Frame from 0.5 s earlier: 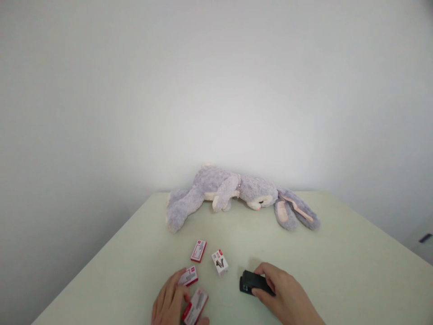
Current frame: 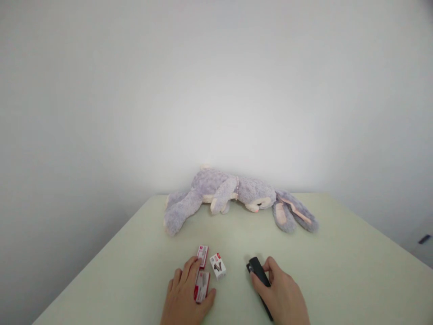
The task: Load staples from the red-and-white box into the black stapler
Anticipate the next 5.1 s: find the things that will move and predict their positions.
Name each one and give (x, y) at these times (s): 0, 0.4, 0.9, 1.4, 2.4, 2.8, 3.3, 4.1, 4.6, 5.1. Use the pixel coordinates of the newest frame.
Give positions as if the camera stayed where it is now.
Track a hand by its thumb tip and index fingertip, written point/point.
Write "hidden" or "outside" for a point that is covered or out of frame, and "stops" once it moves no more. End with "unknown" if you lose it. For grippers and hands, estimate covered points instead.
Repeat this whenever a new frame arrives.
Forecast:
black stapler: (259, 280) (232, 281) (225, 288) (171, 282) (163, 279) stops
red-and-white staple box with staple picture: (202, 287) (215, 298) (211, 303) (158, 290) (147, 293) stops
red-bordered white staple box: (202, 255) (205, 263) (203, 264) (159, 262) (147, 266) stops
small white box with black picture: (218, 265) (215, 267) (214, 270) (165, 267) (156, 265) stops
left hand: (207, 289)/(203, 261) (223, 302)/(208, 268) (211, 298)/(212, 270) (161, 285)/(164, 265) (229, 295)/(227, 267) stops
right hand: (257, 274)/(262, 277) (228, 274)/(233, 277) (221, 298)/(224, 297) (171, 294)/(172, 284) (245, 293)/(248, 267) stops

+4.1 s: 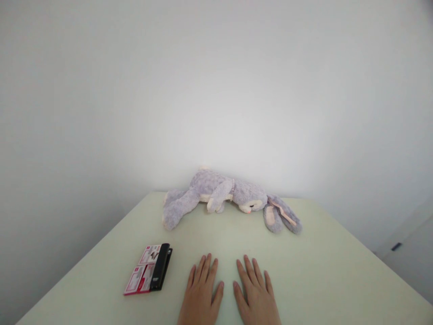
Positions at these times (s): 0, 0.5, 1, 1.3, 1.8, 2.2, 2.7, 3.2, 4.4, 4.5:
black stapler: (161, 266) (161, 266) (161, 266) (161, 266) (161, 266) (161, 266) (159, 264) (228, 267) (234, 261) (234, 261)
red-and-white staple box with staple picture: (146, 278) (146, 278) (146, 278) (146, 278) (146, 278) (146, 278) (146, 278) (146, 278) (221, 300) (227, 302)

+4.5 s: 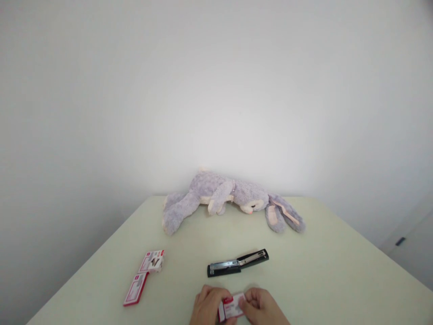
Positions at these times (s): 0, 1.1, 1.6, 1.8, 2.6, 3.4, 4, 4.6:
red-and-white staple box with staple picture: (232, 308) (237, 301) (235, 301) (233, 303) (227, 304) (228, 303) (241, 303) (240, 308)
right hand: (236, 298)/(244, 311) (259, 296)/(250, 289) (247, 305)/(235, 300) (243, 304)/(235, 302) (241, 308)/(236, 310) (241, 303)/(234, 305) (257, 306)/(250, 293) (247, 315)/(238, 309)

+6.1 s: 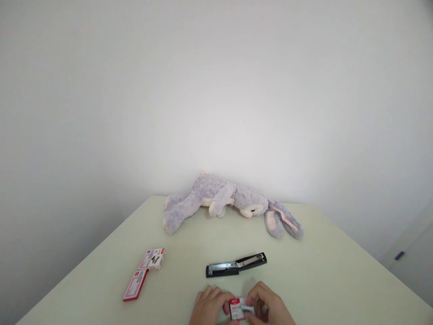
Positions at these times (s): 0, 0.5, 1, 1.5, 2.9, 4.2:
black stapler: (236, 265) (236, 265) (240, 277) (244, 282) (245, 283) hidden
red-and-white staple box with staple picture: (237, 309) (239, 308) (239, 306) (239, 306) (239, 306) (224, 298)
silver strip of staples: (248, 309) (248, 305) (237, 283) (226, 282) hidden hidden
left hand: (243, 323)/(235, 305) (237, 320)/(233, 299) (219, 293)/(219, 280) (222, 300)/(220, 284) (221, 300)/(221, 284) (222, 322)/(223, 280)
right hand: (252, 316)/(250, 310) (254, 315)/(247, 306) (243, 292)/(237, 287) (232, 286)/(225, 283) (270, 280)/(264, 276) unknown

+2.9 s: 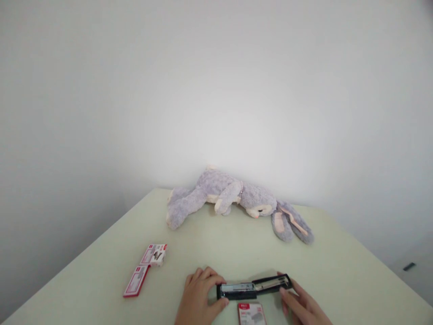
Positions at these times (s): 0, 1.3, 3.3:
black stapler: (254, 288) hidden (242, 295)
red-and-white staple box with staple picture: (251, 315) (232, 303) (231, 309)
red-bordered white staple box: (136, 281) (136, 281) (144, 276)
left hand: (228, 305)/(228, 287) outside/(230, 282) (142, 284)/(149, 258)

